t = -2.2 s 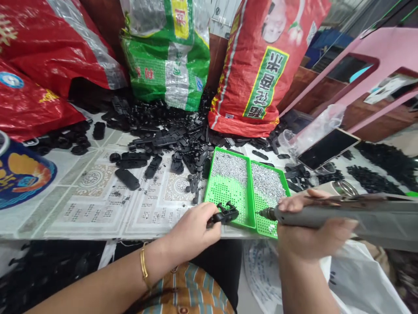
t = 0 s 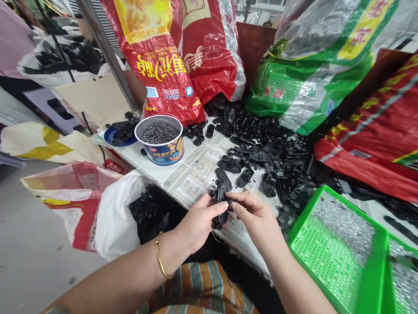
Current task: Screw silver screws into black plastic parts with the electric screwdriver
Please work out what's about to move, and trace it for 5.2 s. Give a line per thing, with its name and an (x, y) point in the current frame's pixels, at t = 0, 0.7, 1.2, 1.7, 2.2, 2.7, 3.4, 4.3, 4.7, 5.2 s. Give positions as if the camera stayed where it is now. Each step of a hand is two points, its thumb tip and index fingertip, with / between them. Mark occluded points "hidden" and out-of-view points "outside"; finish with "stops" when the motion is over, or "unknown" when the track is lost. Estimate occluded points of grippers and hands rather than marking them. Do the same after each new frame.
grey electric screwdriver: (410, 263) (410, 263) (410, 263) (410, 263) (410, 263) (410, 263) (410, 263) hidden outside outside
black plastic assembly: (221, 202) (233, 210) (236, 212) (236, 218) (239, 214) (239, 216) (258, 230) outside (354, 303) (364, 307)
left hand: (228, 203)/(228, 195) (239, 212)/(240, 204) (243, 216)/(241, 206) (237, 209)/(241, 210) (241, 216)/(244, 208) (243, 213)/(245, 209) (272, 230)/(265, 229) outside outside/(348, 284) outside/(350, 276)
right hand: (231, 203)/(226, 196) (247, 223)/(245, 204) (244, 222)/(251, 223) (249, 230)/(247, 211) (248, 225)/(250, 218) (246, 225)/(252, 221) (259, 235)/(262, 225) outside outside/(404, 285) outside

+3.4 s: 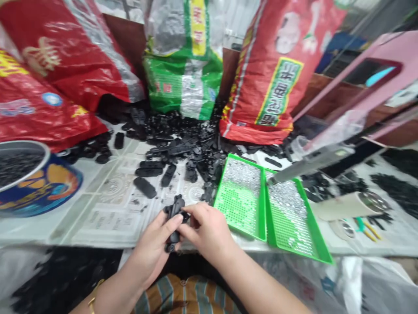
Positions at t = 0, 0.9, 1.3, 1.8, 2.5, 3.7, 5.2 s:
grey electric screwdriver: (312, 163) (335, 188) (271, 179) (265, 175) (258, 171) (249, 173) (239, 176)
black plastic assembly: (175, 222) (274, 252) (246, 230) (243, 231) (239, 228) (230, 227) (221, 228)
left hand: (184, 215)/(183, 216) (280, 281)/(280, 245) (249, 251)/(245, 218) (255, 246)/(240, 214) (249, 243)/(235, 210) (236, 239)/(221, 208) (224, 242)/(217, 213)
right hand: (177, 226)/(181, 213) (317, 212)/(310, 188) (282, 210)/(274, 196) (289, 200)/(283, 199) (284, 204)/(280, 207) (297, 243)/(292, 240) (298, 242)/(294, 248)

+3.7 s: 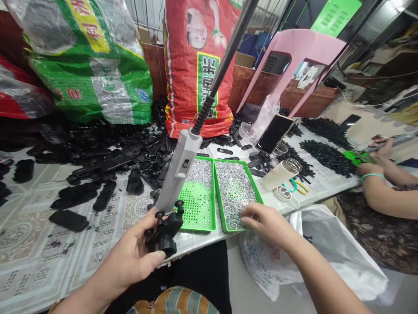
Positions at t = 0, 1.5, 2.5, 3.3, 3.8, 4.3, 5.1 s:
grey electric screwdriver: (178, 171) (172, 176) (171, 179) (163, 181) (169, 178) (165, 177) (159, 176)
black plastic assembly: (165, 232) (159, 236) (155, 243) (149, 243) (155, 241) (151, 240) (145, 237)
left hand: (163, 245)/(162, 214) (155, 252)/(158, 220) (155, 260)/(161, 226) (150, 258)/(157, 226) (156, 255)/(158, 225) unknown
right hand: (240, 220)/(238, 218) (239, 219)/(239, 225) (231, 189)/(229, 182) (227, 199)/(222, 185) (222, 201)/(219, 181) (222, 191)/(221, 173) (223, 195)/(222, 176)

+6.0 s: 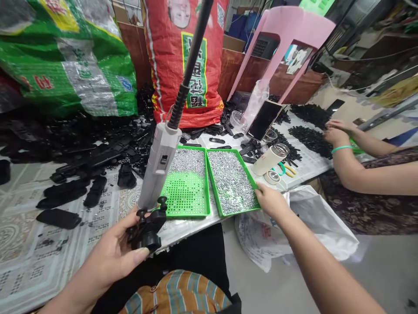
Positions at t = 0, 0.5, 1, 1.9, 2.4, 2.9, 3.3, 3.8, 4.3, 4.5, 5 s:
grey electric screwdriver: (159, 166) (157, 165) (172, 165) (170, 170) (171, 169) (175, 168) (174, 169) (213, 168) (286, 165) (280, 173) (269, 173)
black plastic assembly: (148, 228) (144, 228) (160, 225) (160, 229) (160, 228) (163, 226) (164, 225) (197, 230) (189, 217) stops
green tray of silver screws: (232, 181) (242, 168) (232, 179) (229, 176) stops
left hand: (146, 245)/(151, 213) (145, 242)/(150, 212) (161, 240)/(165, 209) (158, 246)/(162, 213) (159, 242)/(164, 212) (162, 242)/(164, 211) (164, 240)/(166, 211) (200, 245)/(209, 216) (191, 211)/(197, 213) stops
right hand: (258, 189)/(252, 184) (267, 170)/(260, 172) (254, 188)/(249, 182) (222, 179)/(218, 180) (219, 185)/(216, 187) (231, 175)/(227, 175) (231, 179)/(229, 181) (210, 196)/(204, 175) (261, 171)/(256, 167) (262, 175)/(252, 172) (254, 172)/(246, 170)

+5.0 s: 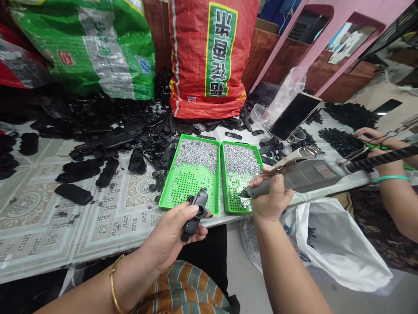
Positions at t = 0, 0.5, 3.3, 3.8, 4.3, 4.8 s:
grey electric screwdriver: (297, 180) (327, 189) hidden (248, 143) stops
black plastic part with knobs: hidden hidden hidden hidden (120, 174) (86, 217)
left hand: (196, 206)/(203, 210) (197, 207)/(201, 212) (136, 152)/(128, 151) (150, 139)/(150, 139) (124, 147)/(127, 159) (54, 222)/(74, 213)
right hand: (277, 176)/(266, 172) (329, 184)/(291, 176) unknown

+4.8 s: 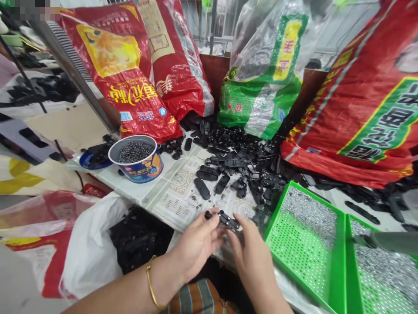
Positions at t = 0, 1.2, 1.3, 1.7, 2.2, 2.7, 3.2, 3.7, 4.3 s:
black plastic part with knobs: (223, 220) (192, 227) (191, 225) (195, 221) (214, 216) (208, 206) (206, 204) (209, 210) (214, 227)
left hand: (216, 214)/(218, 212) (196, 212)/(201, 212) (194, 212)/(200, 210) (199, 211)/(202, 206) (227, 214)/(225, 205) (218, 211)/(215, 200) (216, 210)/(213, 200) (221, 214)/(217, 204) (230, 221)/(226, 214)
right hand: (233, 232)/(233, 216) (242, 173)/(244, 166) (238, 176)/(237, 170) (240, 186)/(242, 183) (230, 206)/(235, 197) (236, 210)/(235, 204) (238, 204)/(238, 207) (228, 213)/(229, 218) (237, 230)/(234, 231)

